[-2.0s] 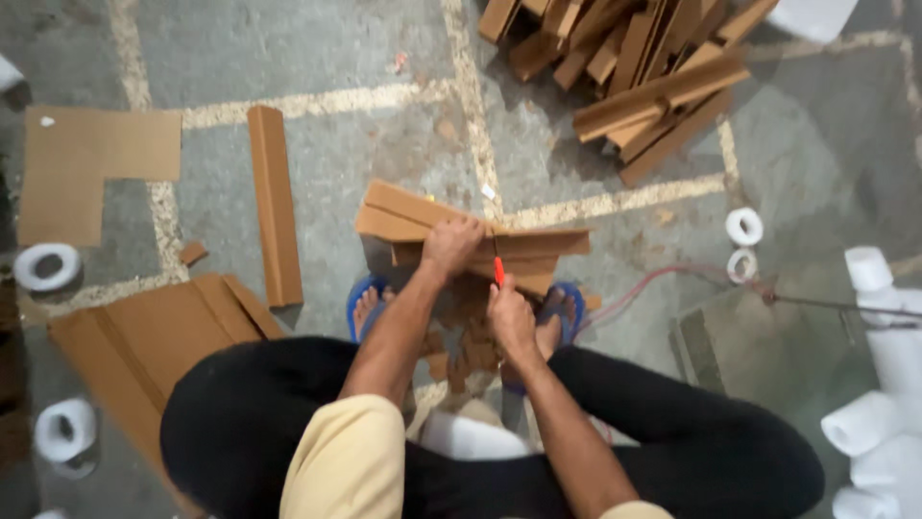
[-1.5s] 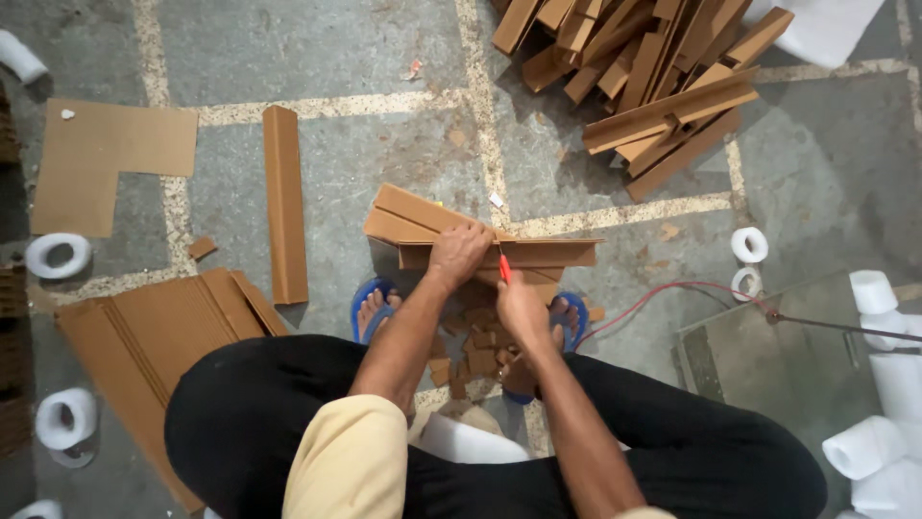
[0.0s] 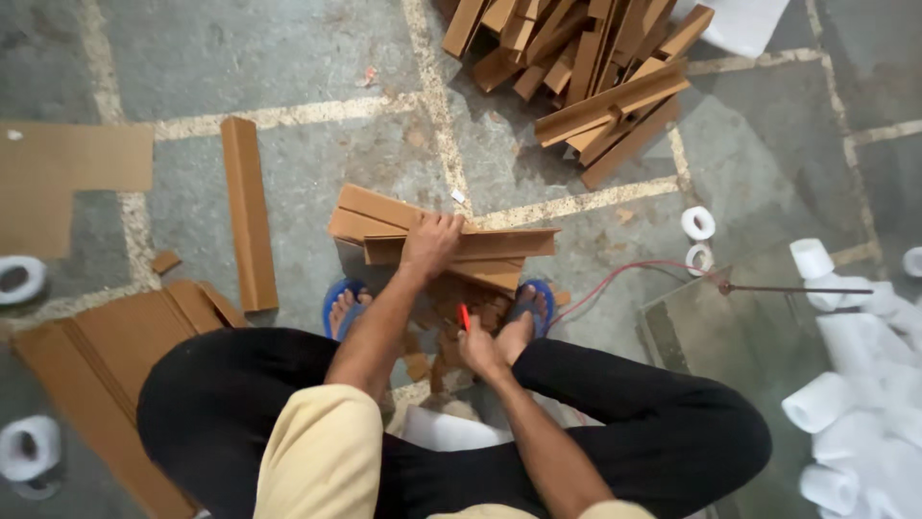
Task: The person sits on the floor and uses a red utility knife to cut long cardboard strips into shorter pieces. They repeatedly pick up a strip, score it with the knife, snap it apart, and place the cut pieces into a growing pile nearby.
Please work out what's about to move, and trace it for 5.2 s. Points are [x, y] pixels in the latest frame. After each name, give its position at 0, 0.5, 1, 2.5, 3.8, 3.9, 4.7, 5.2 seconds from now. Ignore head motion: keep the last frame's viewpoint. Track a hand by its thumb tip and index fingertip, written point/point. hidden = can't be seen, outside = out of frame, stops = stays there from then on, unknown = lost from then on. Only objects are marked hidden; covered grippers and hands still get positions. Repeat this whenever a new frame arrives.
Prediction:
red utility knife: [465, 317] [443, 355] stops
notched cardboard angle template: [464, 248] [472, 239] [504, 250] [504, 250] [407, 299] [407, 274] [452, 258] [460, 234]
brown cardboard angle strip: [468, 234] [469, 236] [554, 146] [499, 139] hidden hidden hidden hidden
brown cardboard angle strip: [249, 213] [249, 213] [249, 213] [249, 213] [256, 193] [274, 140] [436, 230] [460, 239]
left hand: [451, 240]/[455, 224] [450, 253]/[458, 236] [516, 191]/[518, 184] [475, 146]/[471, 148] [296, 242]/[272, 246] [306, 219]/[287, 219] [325, 237]/[313, 221] [377, 228]/[369, 212]
right hand: [464, 335]/[471, 332] [474, 229]/[471, 226] [538, 173]/[538, 167] [491, 276]/[481, 251] [527, 288]/[521, 271] [532, 276]/[522, 258] [515, 267]/[516, 257] [541, 269]/[577, 248]

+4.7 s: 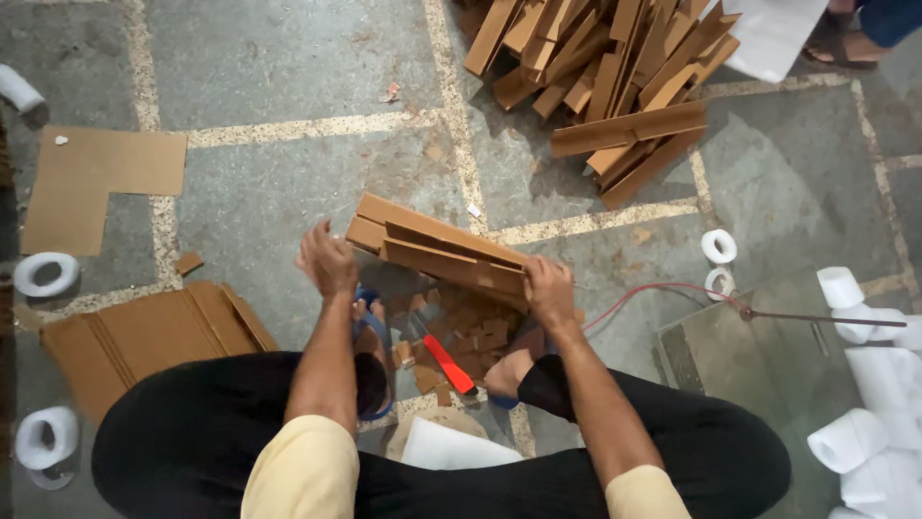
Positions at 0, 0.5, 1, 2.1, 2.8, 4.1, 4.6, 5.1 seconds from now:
red utility knife: [447, 362] [447, 362] [447, 362] [495, 306] [488, 278] [488, 269] [502, 282] [496, 274]
notched cardboard angle template: [461, 272] [472, 255] [491, 240] [474, 257] [464, 248] [466, 235] stops
brown cardboard angle strip: [449, 239] [472, 248] [478, 236] [482, 244] [482, 241] stops
left hand: [341, 239]/[330, 223] [391, 233]/[385, 217] [383, 231]/[378, 224] [463, 247]/[465, 245] [465, 245]/[466, 242] [470, 247]/[471, 239] [468, 242]/[472, 233] [475, 241]/[476, 238]
right hand: [526, 279]/[527, 270] [551, 283]/[589, 264] [565, 263]/[570, 259] [485, 323]/[505, 297] [483, 296]/[497, 278] [485, 287]/[499, 283] [499, 298]/[509, 286] [492, 291]/[504, 288]

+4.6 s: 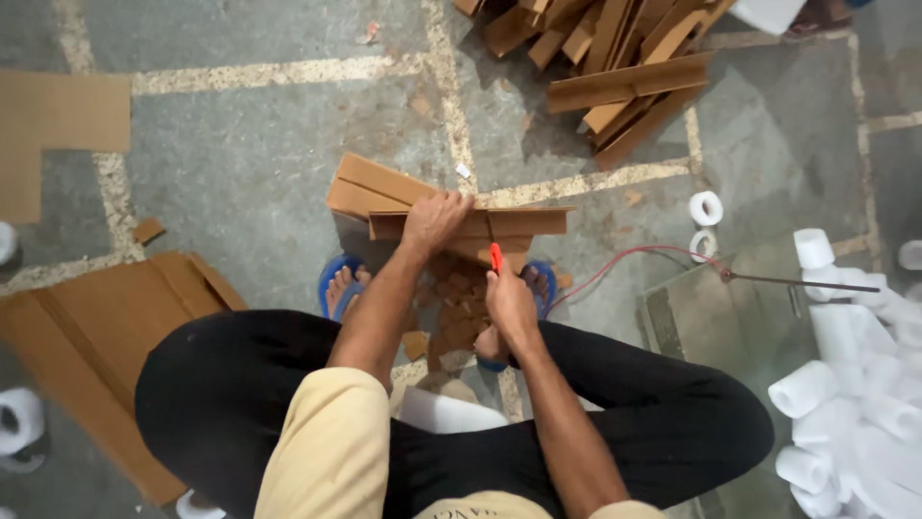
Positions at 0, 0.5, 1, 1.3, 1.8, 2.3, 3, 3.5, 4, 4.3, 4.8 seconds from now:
red utility knife: [496, 257] [490, 249] [482, 228] [473, 293] [439, 338] stops
notched cardboard angle template: [473, 225] [467, 219] [468, 225] [473, 239] [484, 235] [495, 286] stops
brown cardboard angle strip: [478, 211] [477, 211] [473, 215] [476, 218] [474, 210] [511, 149] [588, 194] [549, 204] [518, 169] [550, 153] hidden
left hand: [458, 212]/[462, 203] [465, 212]/[465, 209] [465, 220]/[467, 214] [460, 221]/[462, 216] [450, 239]/[466, 214] [489, 226]/[483, 190] [570, 212]/[572, 217] [537, 198]/[553, 219] [507, 178]/[500, 174] [528, 180]/[526, 158] outside
right hand: [490, 272]/[500, 259] [483, 265]/[496, 261] [478, 240]/[490, 238] [470, 312]/[482, 302] [480, 228]/[483, 211] [530, 162]/[529, 147] [582, 210]/[575, 211] [585, 207]/[569, 212] [498, 263]/[491, 245] [502, 235]/[504, 214] [583, 185]/[592, 175]

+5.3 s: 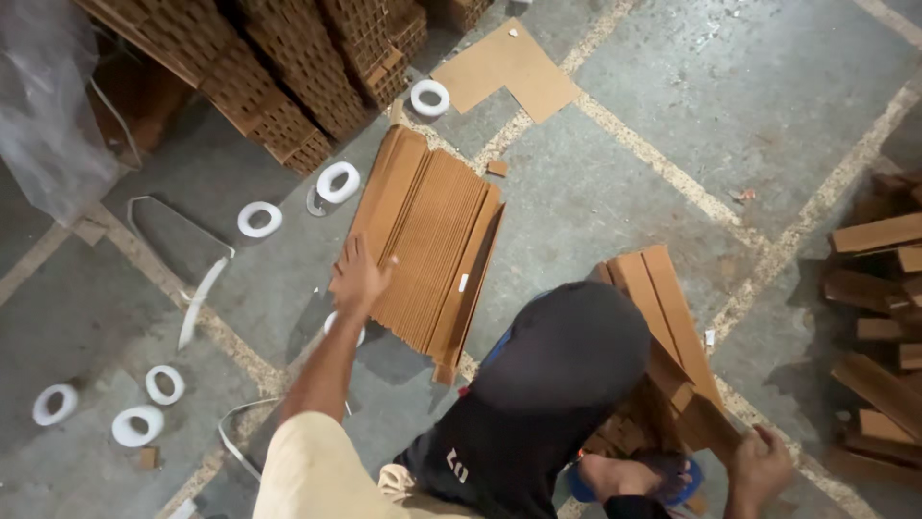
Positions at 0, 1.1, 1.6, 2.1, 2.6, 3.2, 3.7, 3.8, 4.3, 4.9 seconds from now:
notched cardboard angle template: [683, 396] [709, 411] [700, 407] [669, 376] [669, 376] [669, 376] [669, 376] [669, 376] [644, 365] [910, 412]
bundle of nested cardboard strips: [439, 252] [438, 244] [460, 210] [461, 212] [461, 223] [513, 199] [539, 152] [542, 143] [530, 147] [530, 147]
brown cardboard angle strip: hidden hidden hidden hidden hidden hidden hidden hidden [543, 128] [659, 318]
left hand: [399, 264]/[366, 236] [450, 331]/[391, 321] [445, 281]/[407, 260] [459, 213]/[427, 193] [437, 197]/[433, 208] [543, 176]/[538, 150] [534, 194]/[522, 153] [532, 189]/[520, 150] [505, 156]/[524, 123] [669, 307]/[663, 305]
right hand: [753, 425]/[758, 417] [709, 405]/[721, 401] [655, 361]/[667, 350] [488, 265]/[491, 261] [482, 262]/[499, 232] [536, 183]/[563, 167] [569, 275]/[584, 257] [594, 294]/[604, 278] [692, 418]/[696, 404] outside

